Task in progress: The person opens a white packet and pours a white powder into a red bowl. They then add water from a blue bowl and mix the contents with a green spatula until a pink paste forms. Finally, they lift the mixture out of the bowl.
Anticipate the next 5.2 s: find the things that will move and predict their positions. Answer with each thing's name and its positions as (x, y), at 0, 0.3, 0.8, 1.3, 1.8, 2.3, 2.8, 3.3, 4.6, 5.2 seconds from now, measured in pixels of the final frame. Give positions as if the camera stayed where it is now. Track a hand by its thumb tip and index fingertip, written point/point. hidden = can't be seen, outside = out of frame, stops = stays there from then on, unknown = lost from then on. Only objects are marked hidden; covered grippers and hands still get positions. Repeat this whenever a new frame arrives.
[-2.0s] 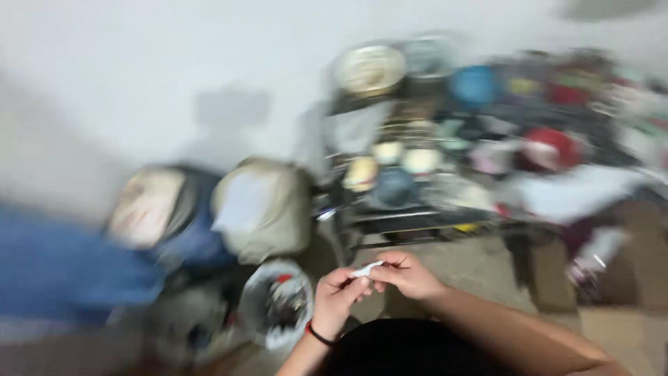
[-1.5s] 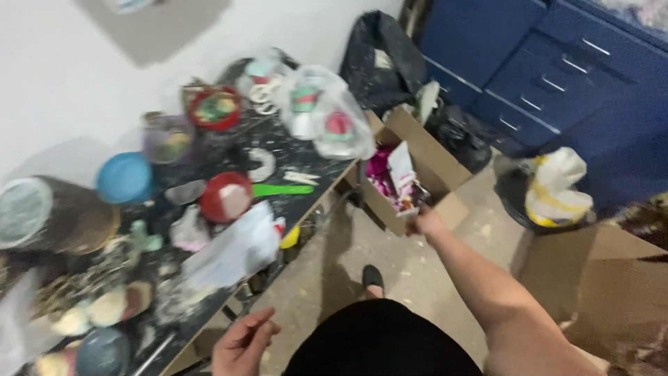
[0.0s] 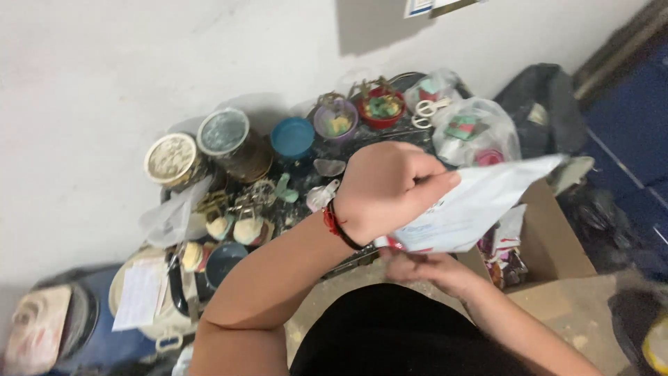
white Avagel powder packet: (470, 207) (492, 189) (473, 188) (468, 187) (451, 190) (446, 188) (435, 175) (432, 172) (426, 176) (426, 174)
left hand: (451, 177)/(433, 195) (468, 151)/(457, 166) (406, 193)/(411, 183) (406, 186)/(407, 184) (383, 189)/(387, 184) (363, 176)/(363, 174) (380, 164)/(377, 151) (371, 211)/(361, 166) stops
right hand: (395, 262)/(383, 258) (479, 233)/(461, 188) (477, 234)/(468, 193) (465, 234)/(463, 193) (449, 236)/(450, 200) (447, 234)/(455, 204) (443, 209)/(462, 177) (441, 208)/(464, 177) (435, 211)/(463, 179) (436, 213)/(465, 180)

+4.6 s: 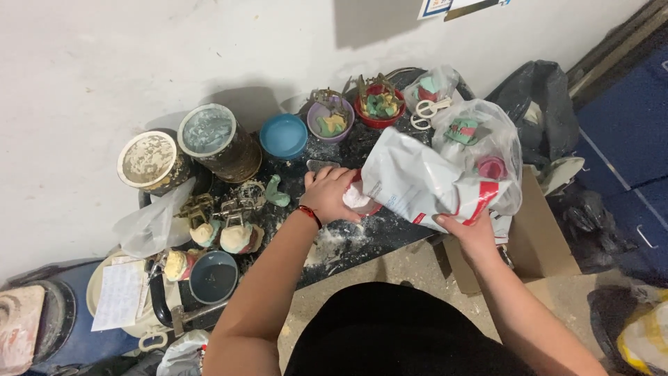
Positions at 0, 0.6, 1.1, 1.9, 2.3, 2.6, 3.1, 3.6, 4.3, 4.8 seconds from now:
white Avagel powder packet: (424, 183) (423, 181) (431, 174) (430, 174) (436, 173) stops
right hand: (433, 222)/(462, 188) (434, 224)/(464, 190) (438, 215)/(460, 191) (438, 214)/(459, 190) (447, 212)/(461, 193) (446, 213)/(461, 193) (449, 214)/(461, 194) (451, 211)/(462, 191) stops

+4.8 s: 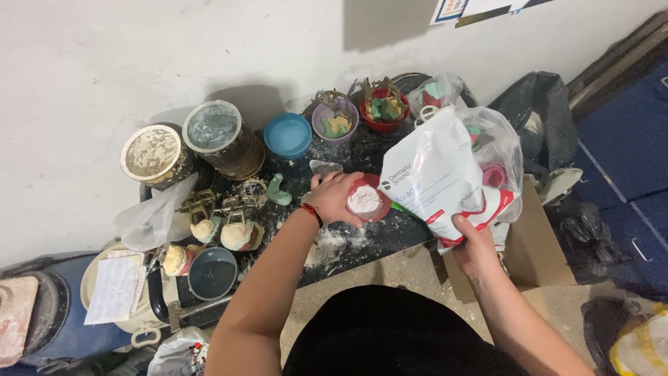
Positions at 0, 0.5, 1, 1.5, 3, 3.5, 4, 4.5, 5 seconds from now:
white Avagel powder packet: (438, 175) (470, 178) (533, 118) (459, 37) (416, 46) stops
red mixing bowl: (367, 198) (368, 199) (368, 199) (368, 199) (335, 224) (266, 248) (270, 230) (321, 220) (337, 222)
bright blue bowl: (288, 136) (288, 136) (288, 136) (288, 136) (288, 136) (287, 135) (294, 145) (356, 188) (373, 202)
left hand: (369, 225)/(362, 174) (434, 146)/(423, 120) (551, 64)/(534, 65) outside/(426, 25) (311, 224)/(317, 210) (238, 261)/(259, 238) (243, 241)/(260, 217) (295, 225)/(303, 210) (315, 228)/(323, 211)
right hand: (454, 213)/(462, 196) (488, 205)/(453, 198) (497, 162)/(484, 163) (570, 217)/(566, 208) (353, 210)/(345, 206) (300, 162)/(305, 148) (319, 175)/(326, 162) (390, 223)/(399, 204) (409, 237)/(422, 225)

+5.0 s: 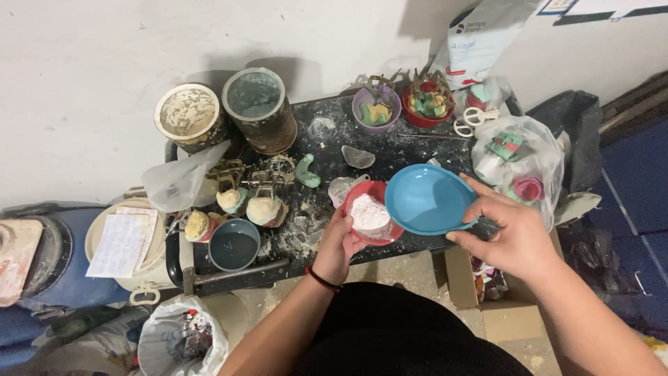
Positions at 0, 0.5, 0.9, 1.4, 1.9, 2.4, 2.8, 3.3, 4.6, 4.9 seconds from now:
red mixing bowl: (374, 213) (368, 219) (361, 221) (353, 223) (346, 225) (308, 239) (292, 242) (320, 236) (389, 218) (387, 221)
bright blue bowl: (431, 200) (424, 204) (419, 200) (407, 196) (389, 176) (330, 120) (321, 116) stops
green spatula: (435, 210) (435, 210) (435, 210) (435, 210) (435, 210) (435, 210) (435, 210) (425, 203) (399, 227) (401, 220)
left hand: (353, 216)/(357, 200) (349, 220)/(357, 201) (337, 224)/(351, 205) (327, 225)/(342, 207) (316, 227)/(333, 208) (279, 250)/(298, 222) (271, 261)/(277, 230) (293, 246)/(316, 217) (361, 198)/(385, 192) (358, 198)/(384, 194)
right hand: (452, 240)/(469, 230) (448, 241)/(465, 233) (443, 235)/(460, 226) (434, 231)/(449, 222) (419, 206)/(431, 197) (331, 147)/(342, 146) (317, 138)/(330, 139) (447, 212)/(450, 220) (427, 217)/(428, 230) (426, 213)/(426, 223)

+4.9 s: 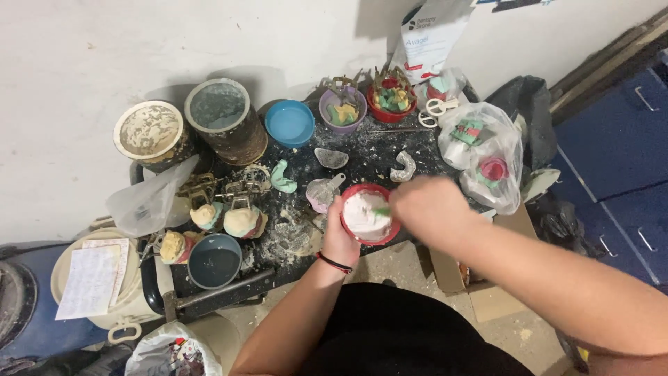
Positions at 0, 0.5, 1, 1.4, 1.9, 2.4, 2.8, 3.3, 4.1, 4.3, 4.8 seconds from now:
red mixing bowl: (369, 214) (366, 214) (360, 216) (356, 215) (352, 216) (338, 213) (299, 228) (293, 226) (345, 212) stops
bright blue bowl: (290, 123) (290, 123) (290, 123) (290, 123) (290, 123) (290, 123) (290, 123) (295, 121) (387, 180) stops
green spatula: (382, 211) (361, 216) (368, 204) (367, 211) (358, 228) (350, 218) (320, 226) (310, 217) (377, 216) (380, 216) (375, 219)
left hand: (338, 196)/(363, 188) (339, 195)/(361, 189) (329, 195)/(356, 189) (324, 192)/(350, 188) (324, 194)/(349, 191) (305, 201)/(326, 189) (256, 224)/(282, 204) (253, 220)/(278, 202) (313, 192)/(340, 182) stops
right hand: (405, 200)/(407, 210) (384, 206)/(386, 213) (389, 189)/(395, 197) (388, 200)/(392, 206) (377, 214)/(379, 218) (373, 218)/(373, 203) (313, 150)/(310, 136) (308, 152)/(312, 141) (410, 211)/(421, 194) (415, 216)/(425, 198) (416, 213)/(426, 198)

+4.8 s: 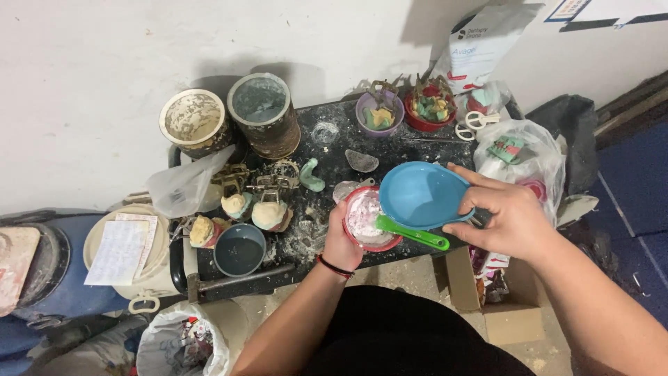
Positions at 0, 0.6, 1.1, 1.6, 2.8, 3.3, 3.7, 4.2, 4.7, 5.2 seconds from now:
red mixing bowl: (373, 218) (343, 226) (311, 243) (337, 220) (433, 234) (423, 220) (427, 218) (424, 216) (419, 221) (352, 214)
bright blue bowl: (425, 195) (358, 142) (327, 123) stops
green spatula: (412, 234) (379, 236) (347, 248) (348, 225) (466, 248) (454, 235) (449, 216) (446, 211) (438, 214) (392, 230)
left hand: (344, 198)/(371, 190) (307, 208)/(335, 200) (273, 230)/(298, 217) (306, 204)/(327, 194) (419, 219)/(427, 200) (411, 208)/(411, 190) (412, 206)/(414, 190) (416, 200)/(417, 187) (412, 209)/(413, 193) (325, 210)/(331, 194)
right hand: (449, 230)/(461, 215) (373, 174)/(383, 165) (330, 143)/(339, 140) (383, 242)/(372, 218) (486, 260)/(501, 261) (471, 247)/(487, 252) (468, 232)/(480, 240) (455, 224)/(468, 233) (449, 226)/(457, 231) (397, 175)/(399, 176)

